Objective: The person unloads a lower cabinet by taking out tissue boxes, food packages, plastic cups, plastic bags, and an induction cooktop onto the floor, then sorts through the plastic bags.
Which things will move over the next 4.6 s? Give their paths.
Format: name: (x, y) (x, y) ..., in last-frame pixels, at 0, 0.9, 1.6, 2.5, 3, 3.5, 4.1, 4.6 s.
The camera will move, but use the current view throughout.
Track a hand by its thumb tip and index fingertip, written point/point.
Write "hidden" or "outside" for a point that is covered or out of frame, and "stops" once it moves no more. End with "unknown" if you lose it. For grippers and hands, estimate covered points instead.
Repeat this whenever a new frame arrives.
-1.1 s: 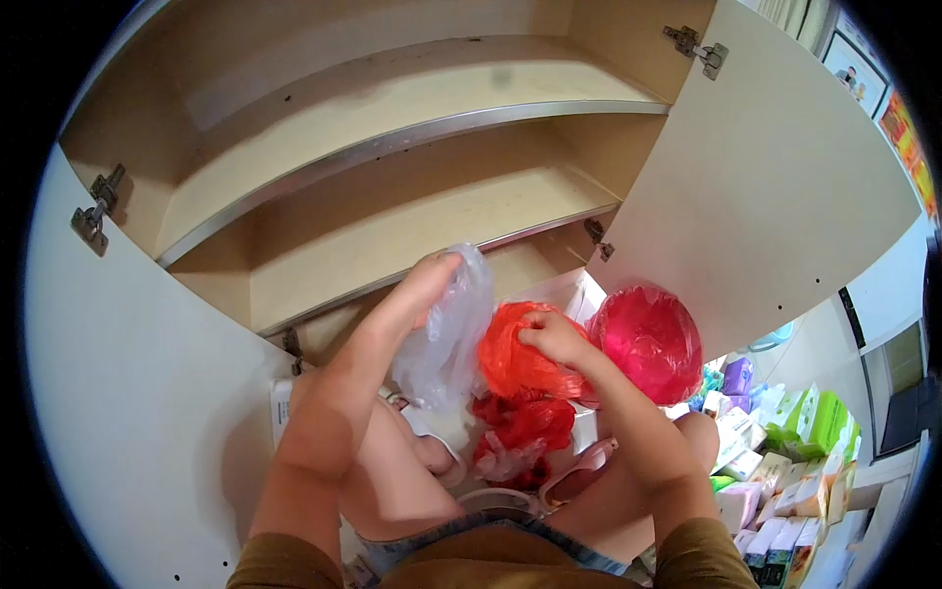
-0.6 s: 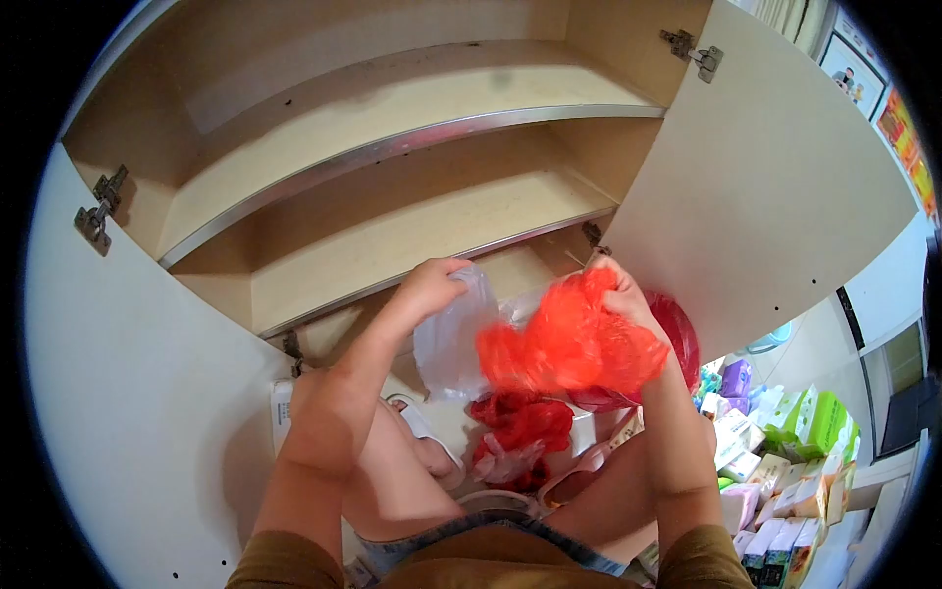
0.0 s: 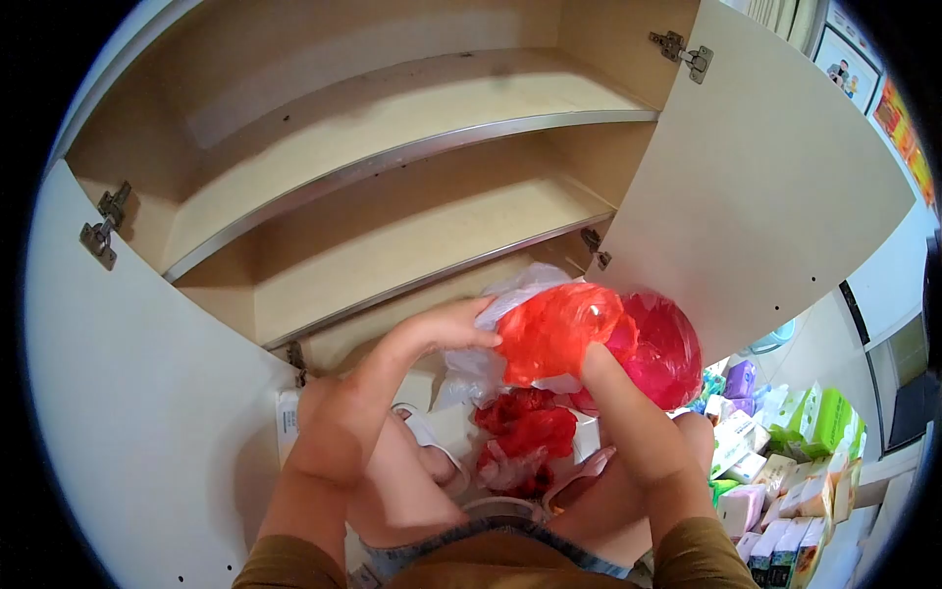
translucent white plastic bag: (489, 331) (433, 325) (488, 365) (507, 330) (490, 354) (504, 331) (451, 317) (436, 316)
orange plastic bag: (556, 333) (542, 368) (529, 300) (553, 281) (517, 345) (529, 336) (487, 336) (446, 318)
crumpled white plastic bag: hidden hidden (569, 357) (569, 357) (569, 357) (569, 357) (569, 357) (525, 361)
left hand: (502, 334)/(510, 309) (507, 327)/(509, 304) (469, 290)/(485, 272) (471, 254)/(490, 254) (497, 299)/(518, 286) (491, 303)/(522, 279) (414, 246)/(419, 234) (419, 251)/(423, 241)
right hand: (544, 295)/(525, 288) (484, 361)/(486, 353) (557, 312)/(594, 261) (558, 303)/(555, 283) (506, 320)/(480, 336) (529, 307)/(506, 312) (526, 318)/(525, 304) (535, 381)/(539, 368)

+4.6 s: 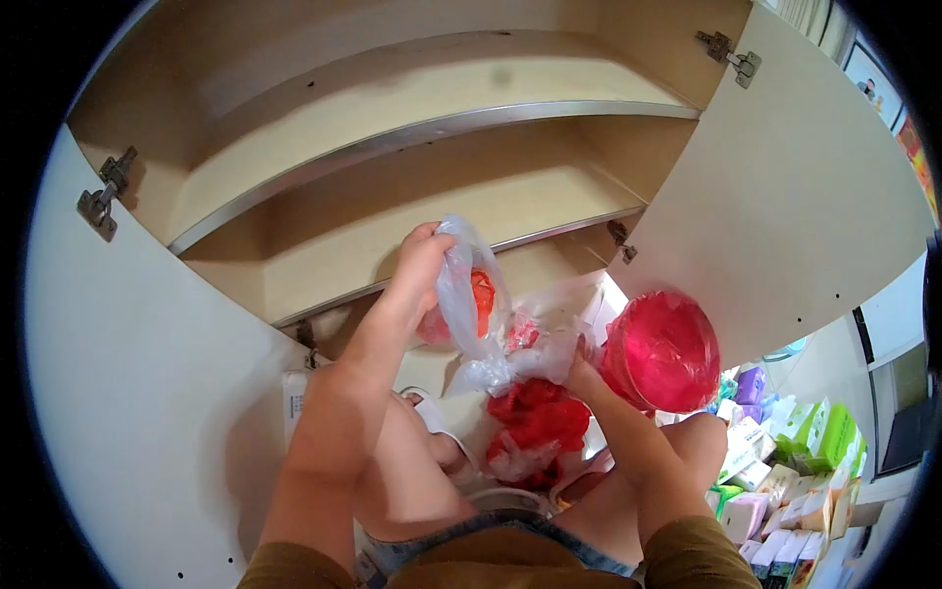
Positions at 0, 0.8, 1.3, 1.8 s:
translucent white plastic bag: (464, 302) (482, 307) (517, 343) (470, 322)
orange plastic bag: (474, 305) (497, 310) (482, 322) (466, 334)
crumpled white plastic bag: (551, 353) (571, 289) (522, 338) (469, 328)
left hand: (451, 233)/(454, 222) (481, 242)/(492, 238) (524, 280)/(549, 271) (474, 264)/(484, 246)
right hand: (554, 373)/(557, 360) (574, 325)/(587, 293) (507, 365)/(504, 350) (529, 329)/(525, 320)

